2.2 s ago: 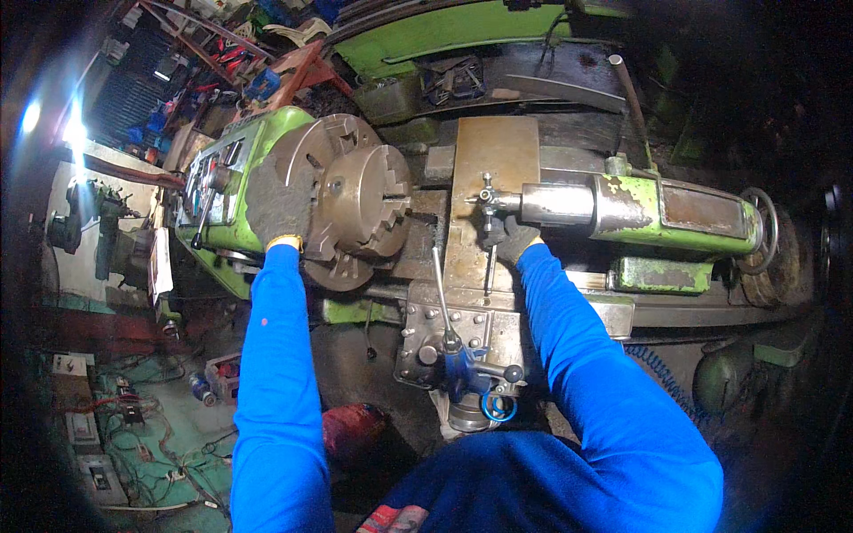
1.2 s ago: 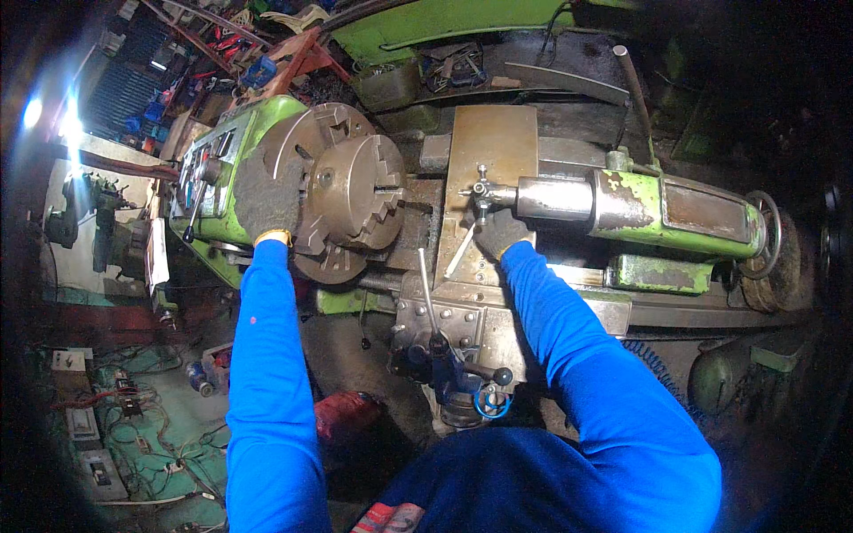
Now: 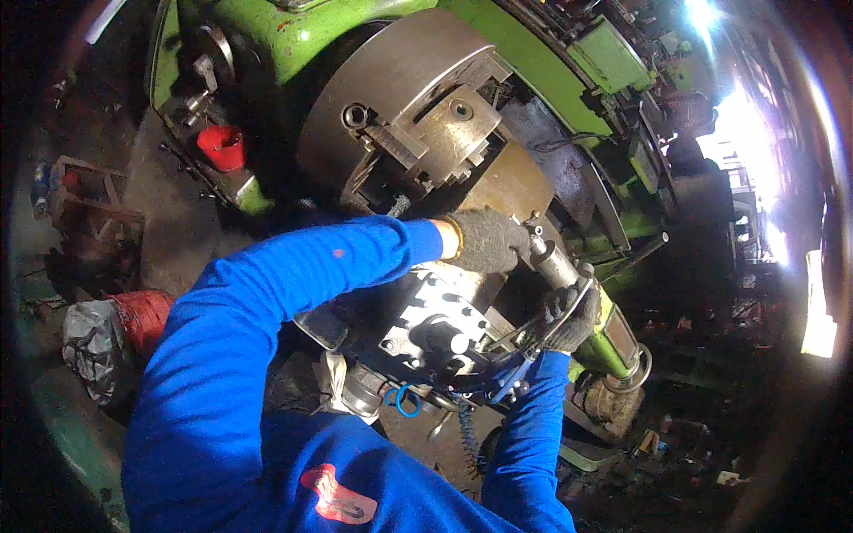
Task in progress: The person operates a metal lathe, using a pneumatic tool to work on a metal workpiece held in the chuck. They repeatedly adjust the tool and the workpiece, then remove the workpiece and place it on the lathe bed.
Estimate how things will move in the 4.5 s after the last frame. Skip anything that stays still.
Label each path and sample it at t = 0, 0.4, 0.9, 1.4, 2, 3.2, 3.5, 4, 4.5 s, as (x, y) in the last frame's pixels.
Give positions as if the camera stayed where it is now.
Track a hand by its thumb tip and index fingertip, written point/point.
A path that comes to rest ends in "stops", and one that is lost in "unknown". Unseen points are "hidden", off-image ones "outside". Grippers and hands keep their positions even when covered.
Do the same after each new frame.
L-shaped steel hex key: (471, 273) (481, 270) (496, 264) (505, 272) (530, 281) hidden hidden (520, 280) (478, 277)
short cylindrical steel tool bit: (518, 222) (517, 223) (508, 216) (497, 219) (526, 232) stops
left hand: (510, 263)/(514, 252) (495, 274)/(502, 273) (513, 232)/(510, 236) (507, 237)/(504, 247) (497, 269)/(494, 256) (507, 258)/(497, 251) (501, 253)/(498, 248) (506, 245)/(513, 244) (497, 239)/(513, 240)
right hand: (598, 288)/(582, 284) (546, 241)/(543, 224) (527, 267)/(530, 252) (511, 299)/(509, 291) (548, 300)/(542, 297) (536, 270)/(540, 262) (523, 280)/(529, 271) (522, 296)/(517, 299) (488, 269)/(483, 269)

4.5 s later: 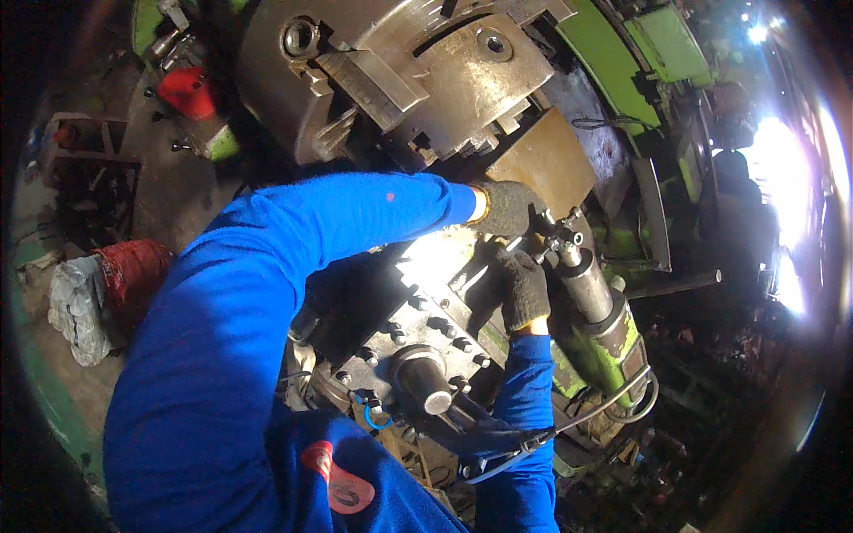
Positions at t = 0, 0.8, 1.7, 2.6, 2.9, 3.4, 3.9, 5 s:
L-shaped steel hex key: (485, 269) (528, 288) (650, 302) (640, 299) (640, 292) (644, 297) (634, 291) (636, 296)
short cylindrical steel tool bit: (549, 217) (551, 223) (546, 219) (544, 215) (543, 213) (539, 214) (529, 213) (521, 214)
left hand: (516, 226)/(535, 229) (532, 229)/(542, 236) (538, 231)/(535, 247) (519, 221)/(539, 207) (538, 205)/(538, 203) (528, 245)/(533, 250) (528, 233)/(536, 244) (506, 239)/(507, 247)
right hand: (499, 262)/(493, 259) (508, 304)/(511, 298) (635, 296)/(640, 287) (626, 292)/(630, 286) (621, 291)/(628, 286) (627, 292)/(630, 288) (618, 292)/(622, 295) (618, 293)/(625, 289)

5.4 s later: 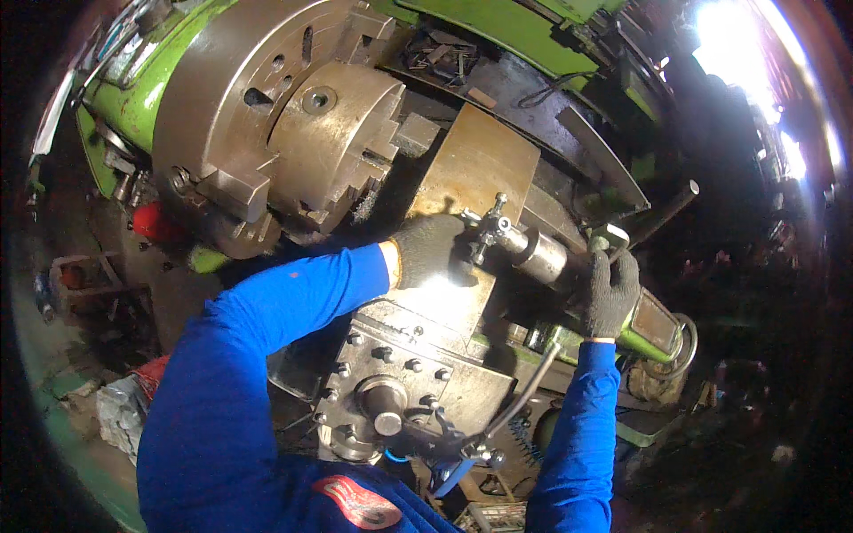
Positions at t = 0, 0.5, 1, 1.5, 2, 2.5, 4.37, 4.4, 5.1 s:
L-shaped steel hex key: (618, 248) (603, 232) (605, 236) (598, 223) hidden hidden hidden hidden hidden
left hand: (478, 235)/(476, 250) (484, 194)/(464, 221) (472, 193)/(469, 211) (440, 179)/(437, 171) (318, 40)/(273, 4) (316, 30)/outside (300, 41)/(274, 0) (300, 39)/outside (281, 39)/(258, 6)
right hand: (599, 255)/(605, 252) (589, 244)/(594, 245) (592, 246)/(594, 251) (586, 239)/(590, 239) (544, 233)/(545, 216) (510, 226)/(519, 208) (508, 199)/(510, 187) (515, 191)/(516, 180) (523, 194)/(501, 177)

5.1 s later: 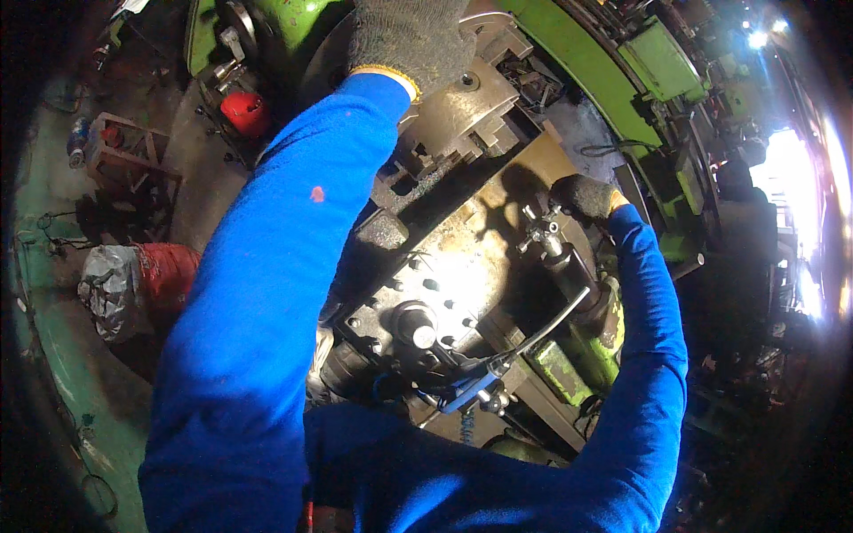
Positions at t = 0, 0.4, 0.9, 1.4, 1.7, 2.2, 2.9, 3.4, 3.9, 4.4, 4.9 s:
L-shaped steel hex key: hidden hidden hidden (661, 163) hidden hidden hidden hidden hidden hidden (500, 277)
left hand: (462, 24)/outside (460, 25)/outside (464, 25)/outside (468, 26)/outside (473, 28)/outside (472, 31)/outside (478, 29)/outside (520, 256)/(523, 244) (511, 267)/(504, 272) (487, 276)/(496, 279) (486, 267)/(492, 269)
right hand: (567, 218)/(554, 199) (553, 188)/(549, 190) (549, 173)/(543, 192) (667, 168)/(652, 153) (569, 258)/(563, 247) (563, 212)/(566, 213) (571, 221)/(575, 213) (552, 267)/(591, 221) (502, 273)/(542, 231) (505, 290)/(534, 239) (503, 300)/(532, 263)

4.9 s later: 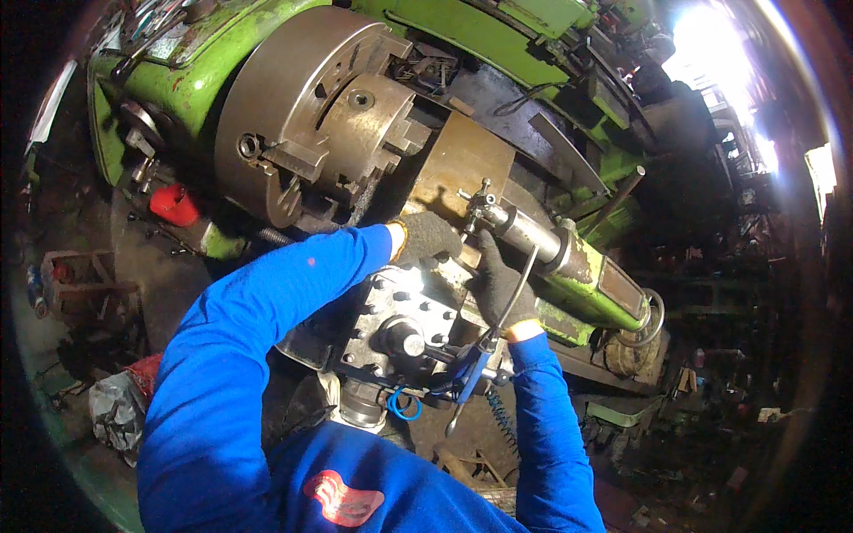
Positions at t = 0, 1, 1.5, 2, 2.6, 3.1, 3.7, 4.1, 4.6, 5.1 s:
L-shaped steel hex key: (462, 264) (493, 270) (469, 261) (465, 259) (481, 277) (552, 202) (553, 200) (550, 201) (548, 192) (560, 197)
short cylindrical steel tool bit: (464, 195) (464, 195) (464, 195) (464, 195) hidden hidden (446, 208) (447, 231) (460, 253) hidden
left hand: (446, 260)/(452, 259) (455, 255)/(460, 254) (462, 244)/(469, 238) (461, 244)/(465, 242) (477, 189)/(461, 213) (477, 184)/(460, 206) (430, 190)/(419, 211) (417, 210)/(418, 228) (426, 216)/(411, 257) (391, 237)/(403, 224)
right hand: (474, 282)/(486, 239) (510, 282)/(514, 272) (473, 270)/(472, 261) (469, 272)/(465, 262) (488, 289)/(489, 278) (554, 232)/(562, 213) (556, 230)/(564, 214) (556, 227)/(561, 214) (552, 224)/(561, 212) (560, 223)/(571, 213)

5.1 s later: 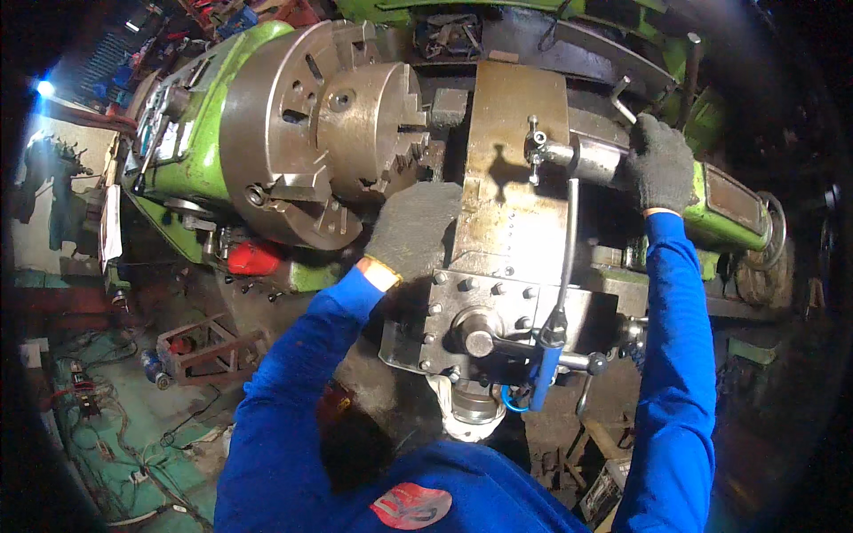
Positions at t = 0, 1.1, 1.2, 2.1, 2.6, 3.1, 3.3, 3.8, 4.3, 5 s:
short cylindrical steel tool bit: hidden (478, 217) (473, 213) (478, 225) (476, 223) (477, 233) (478, 226) (458, 245) (441, 262) (431, 289)
left hand: (449, 219)/(457, 200) (455, 219)/(467, 204) (454, 224)/(466, 208) (463, 246)/(471, 227) (463, 245)/(460, 229) (462, 245)/(452, 235) (461, 245)/(451, 227) (426, 271)/(440, 258) (414, 290)/(427, 273) (410, 315)/(403, 290)

